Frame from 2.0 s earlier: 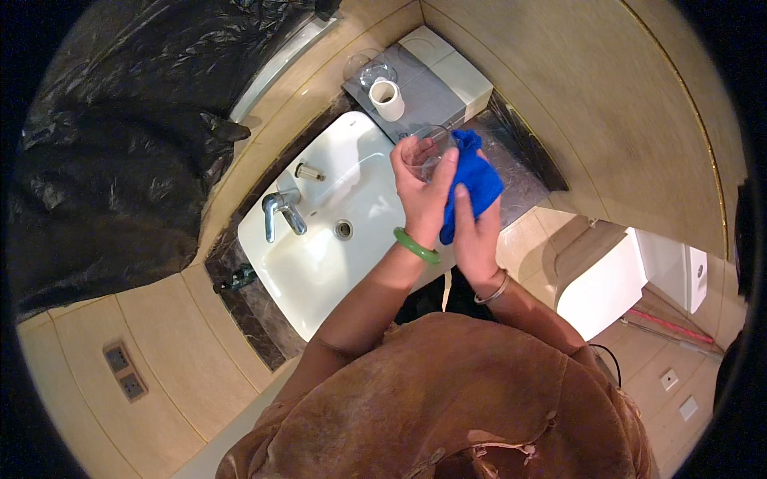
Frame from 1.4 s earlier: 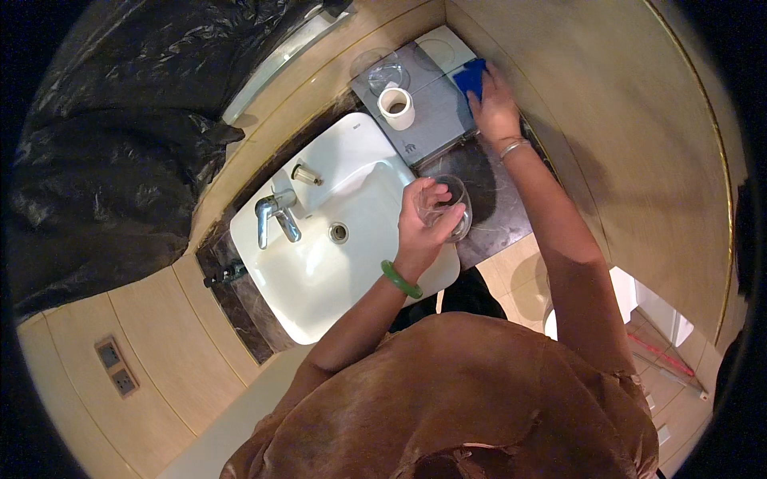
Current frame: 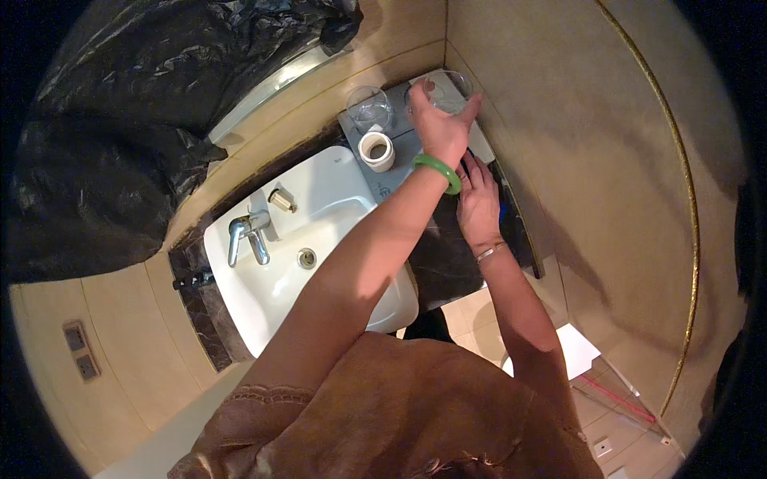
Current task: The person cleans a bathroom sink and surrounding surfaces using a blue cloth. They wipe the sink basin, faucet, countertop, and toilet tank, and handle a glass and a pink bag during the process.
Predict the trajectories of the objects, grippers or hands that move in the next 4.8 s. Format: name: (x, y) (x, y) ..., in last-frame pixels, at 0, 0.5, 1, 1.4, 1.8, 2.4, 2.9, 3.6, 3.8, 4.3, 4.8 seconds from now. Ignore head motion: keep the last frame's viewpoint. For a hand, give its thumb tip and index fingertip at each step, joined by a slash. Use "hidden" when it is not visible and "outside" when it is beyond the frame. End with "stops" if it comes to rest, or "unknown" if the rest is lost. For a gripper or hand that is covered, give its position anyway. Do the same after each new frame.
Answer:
blue cloth: (499, 210) (458, 168) (460, 162) (458, 162) (469, 190) (425, 181) (459, 139) (401, 151) (429, 147) (470, 132) (477, 148)
clear drinking glass: (441, 98) (431, 80) (430, 83) (427, 83) (427, 89) stops
white cylindrical cup: (376, 151) (376, 151) (376, 151) (376, 151) (376, 151) (376, 151) (384, 148) (381, 189) (376, 200) (379, 178) (422, 131)
left hand: (477, 100)/(429, 83) (464, 82)/(413, 69) (464, 80)/(411, 71) (458, 83)/(404, 70) (487, 162)/(444, 120) (415, 226)/(409, 187) (410, 165)/(371, 140) (403, 206)/(377, 176) (398, 214)/(375, 186) (401, 186)/(377, 161) (437, 149)/(416, 122)
right hand: (465, 182)/(462, 159) (468, 185)/(462, 159) (462, 170)/(460, 148) (463, 171)/(458, 148) (455, 176)/(459, 151) (449, 199)/(436, 173) (463, 163)/(457, 137) (433, 174)/(418, 152) (444, 167)/(432, 147) (470, 150)/(472, 131) (481, 167)/(480, 151)

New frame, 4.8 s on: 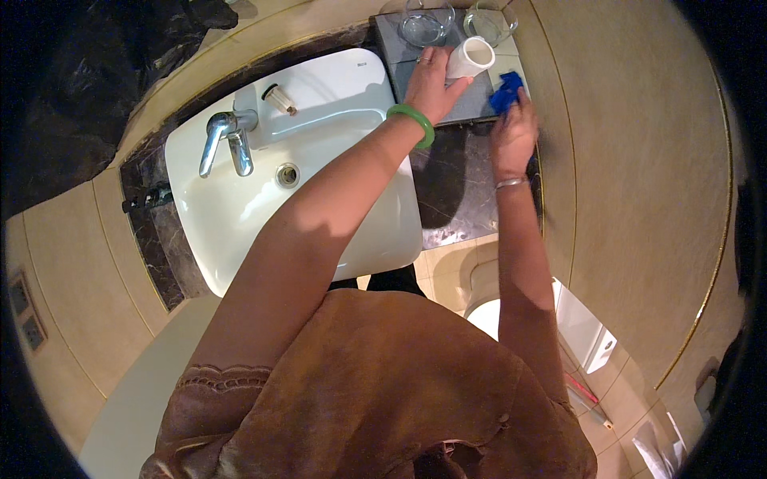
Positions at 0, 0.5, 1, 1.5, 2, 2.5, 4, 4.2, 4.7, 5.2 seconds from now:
blue cloth: (506, 93) (470, 111) (446, 132) (469, 121) (441, 132) (416, 211) (544, 57) (556, 133) (619, 181) (602, 67)
left hand: (470, 82)/(455, 50) (426, 116)/(425, 85) (408, 114)/(422, 92) (414, 122)/(420, 90) (412, 117)/(418, 89) (402, 164)/(393, 127) (419, 192)/(419, 182) (418, 186)/(418, 172) (586, 210)/(603, 164) (595, 93)/(576, 53)
right hand: (505, 112)/(508, 97) (471, 136)/(479, 109) (456, 131)/(466, 131) (475, 113)/(476, 118) (442, 121)/(447, 125) (413, 217)/(428, 200) (527, 71)/(521, 51) (535, 141)/(531, 120) (604, 217)/(611, 188) (596, 136)/(610, 104)

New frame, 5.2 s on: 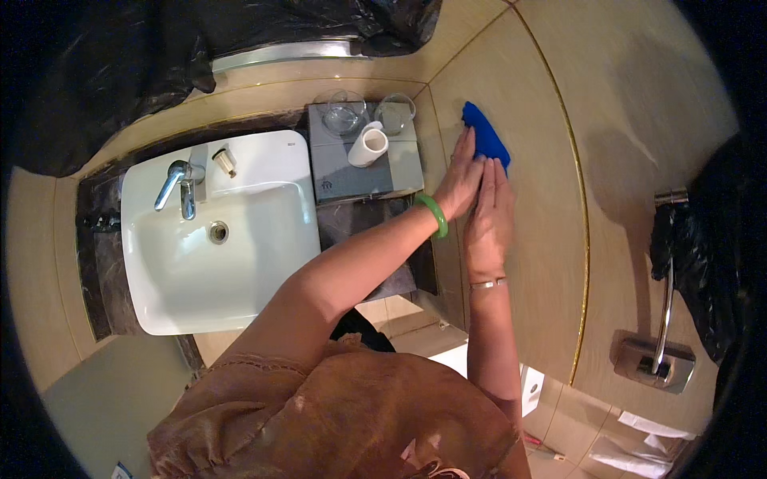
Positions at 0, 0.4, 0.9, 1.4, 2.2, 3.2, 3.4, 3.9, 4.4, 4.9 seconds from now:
blue cloth: (485, 139) (463, 152) (537, 95) (573, 197) (591, 214) (574, 275) (571, 251) (561, 195) (539, 210) (559, 263)
left hand: (480, 162)/(468, 132) (464, 156)/(448, 133) (541, 113)/(528, 69) (561, 244)/(576, 199) (575, 247)/(596, 201) (553, 316)/(576, 279) (558, 278)/(581, 236) (550, 210)/(555, 163) (534, 218)/(536, 171) (525, 303)/(555, 254)
right hand: (477, 197)/(488, 167) (459, 226)/(466, 200) (491, 252)/(504, 235) (525, 261)/(536, 234) (540, 299)/(553, 276) (552, 330)/(567, 318) (541, 323)/(560, 309) (531, 249)/(561, 225) (509, 239)/(519, 206) (531, 309)/(549, 270)

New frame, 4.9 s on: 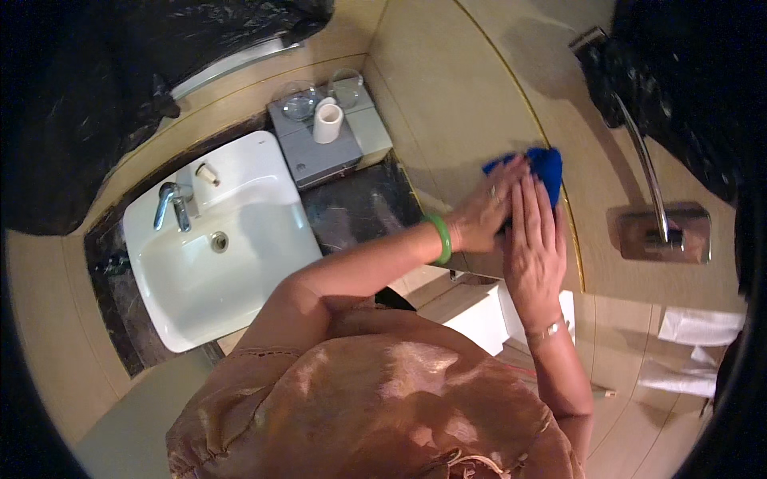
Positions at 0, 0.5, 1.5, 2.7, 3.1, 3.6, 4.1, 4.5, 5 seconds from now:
blue cloth: (537, 175) (541, 176) outside (590, 236) (582, 270) (578, 264) (536, 248) (526, 235) (538, 223)
left hand: (519, 229)/(532, 168) (520, 215)/(535, 168) (446, 52)/(432, 17) (551, 262)/(584, 224) (551, 289)/(585, 274) (551, 281)/(584, 278) (524, 270)/(552, 253) (517, 259)/(537, 243) (525, 246)/(546, 230)
right hand: (520, 227)/(524, 180) (520, 222)/(528, 178) (407, 32)/(407, 15) (563, 275)/(583, 255) (555, 296)/(587, 292) (554, 290)/(588, 280) (521, 255)/(534, 251) (515, 244)/(526, 241) (521, 238)/(541, 231)

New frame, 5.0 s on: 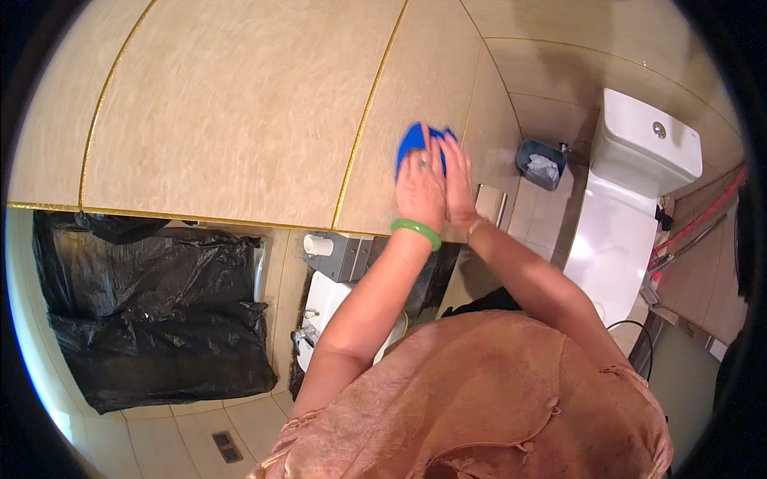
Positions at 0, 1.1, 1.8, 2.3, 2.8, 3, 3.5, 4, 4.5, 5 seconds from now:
blue cloth: (419, 146) (381, 173) (378, 186) (261, 77) (431, 204) (445, 251) (416, 288) (366, 258) (329, 204) (313, 193)
left hand: (436, 172)/(431, 140) (405, 207)/(388, 164) (398, 216)/(381, 175) (301, 114)/(253, 67) (420, 217)/(422, 187) (424, 222)/(430, 210) (412, 289)/(402, 246) (355, 276)/(357, 261) (350, 207)/(327, 207) (368, 194)/(328, 179)
right hand: (436, 167)/(441, 139) (399, 191)/(401, 163) (406, 199)/(396, 169) (313, 84)/(279, 52) (437, 198)/(427, 185) (447, 229)/(432, 205) (416, 293)/(417, 265) (386, 251)/(383, 234) (365, 220)/(326, 217) (345, 225)/(310, 203)

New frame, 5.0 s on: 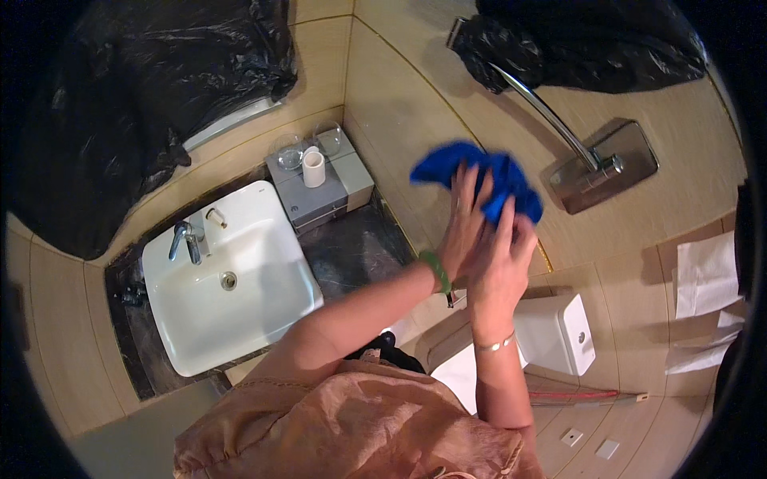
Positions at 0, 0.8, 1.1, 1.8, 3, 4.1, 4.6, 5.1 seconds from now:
blue cloth: (482, 176) (455, 99) (406, 13) outside (453, 205) (466, 156) (486, 236) (507, 257)
left hand: (508, 233)/(502, 187) (483, 142)/(479, 102) (454, 53)/(431, 14) outside (490, 247)/(478, 209) (498, 180)/(482, 140) (514, 286)/(511, 248) (513, 291)/(527, 274)
right hand: (490, 239)/(511, 201) (460, 149)/(478, 111) (405, 50)/(428, 20) outside (462, 243)/(469, 217) (454, 221)/(477, 183) (486, 291)/(501, 268) (517, 281)/(529, 270)

